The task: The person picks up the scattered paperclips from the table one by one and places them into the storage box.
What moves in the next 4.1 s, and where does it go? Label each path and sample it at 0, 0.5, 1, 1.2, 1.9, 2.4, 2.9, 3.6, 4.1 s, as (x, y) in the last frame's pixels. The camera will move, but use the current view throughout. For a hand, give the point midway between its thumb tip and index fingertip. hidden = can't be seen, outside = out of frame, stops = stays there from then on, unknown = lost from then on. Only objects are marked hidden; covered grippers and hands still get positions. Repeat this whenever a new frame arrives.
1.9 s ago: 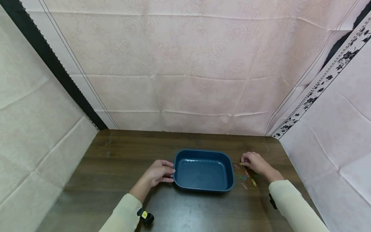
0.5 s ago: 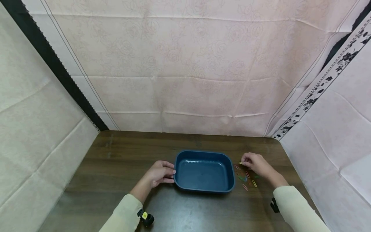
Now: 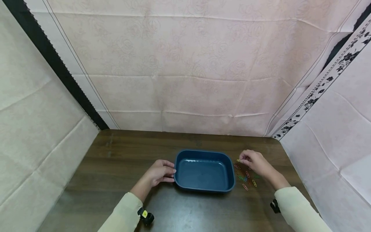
yellow paperclip: (238, 160) (233, 159) (222, 161) (219, 162) (207, 166) (202, 168) (195, 171) (190, 173) (188, 173)
right hand: (239, 161) (233, 159) (222, 162) (219, 163) (207, 167) (201, 169) (195, 170) (189, 172) (188, 174)

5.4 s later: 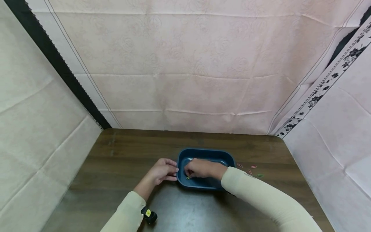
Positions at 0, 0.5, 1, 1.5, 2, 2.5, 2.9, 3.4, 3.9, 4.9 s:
right hand: (186, 177) (186, 177) (187, 175) (191, 169) (197, 165) (204, 162) (211, 161) (221, 160) (233, 158) (251, 161)

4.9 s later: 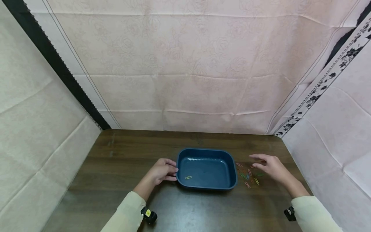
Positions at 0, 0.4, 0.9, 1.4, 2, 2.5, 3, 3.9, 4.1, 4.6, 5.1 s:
pink paperclip: (253, 167) (253, 167) (253, 167) (252, 166) (252, 166) (252, 166) (252, 166) (249, 163) (248, 163) (243, 161) (236, 160)
right hand: (250, 161) (252, 164) (252, 166) (251, 167) (251, 166) (251, 166) (252, 167) (249, 163) (247, 162) (243, 160) (236, 160)

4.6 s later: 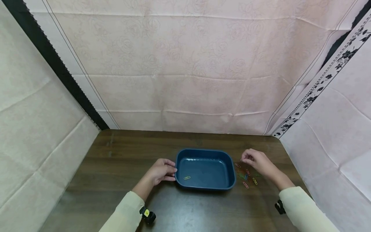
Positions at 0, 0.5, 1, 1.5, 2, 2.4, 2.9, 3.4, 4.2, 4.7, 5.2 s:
pink paperclip: (241, 160) (235, 160) (229, 160) (221, 162) (215, 167) (210, 169) (204, 169) (200, 172) (197, 177) stops
right hand: (241, 160) (235, 160) (229, 160) (220, 163) (214, 166) (209, 169) (204, 170) (199, 173) (195, 177) stops

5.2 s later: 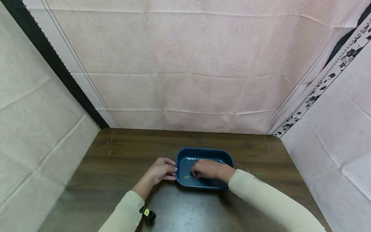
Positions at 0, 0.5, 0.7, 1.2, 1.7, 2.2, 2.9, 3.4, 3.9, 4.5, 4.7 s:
right hand: (193, 179) (195, 176) (196, 175) (202, 172) (207, 170) (217, 167) (231, 165) (238, 165) stops

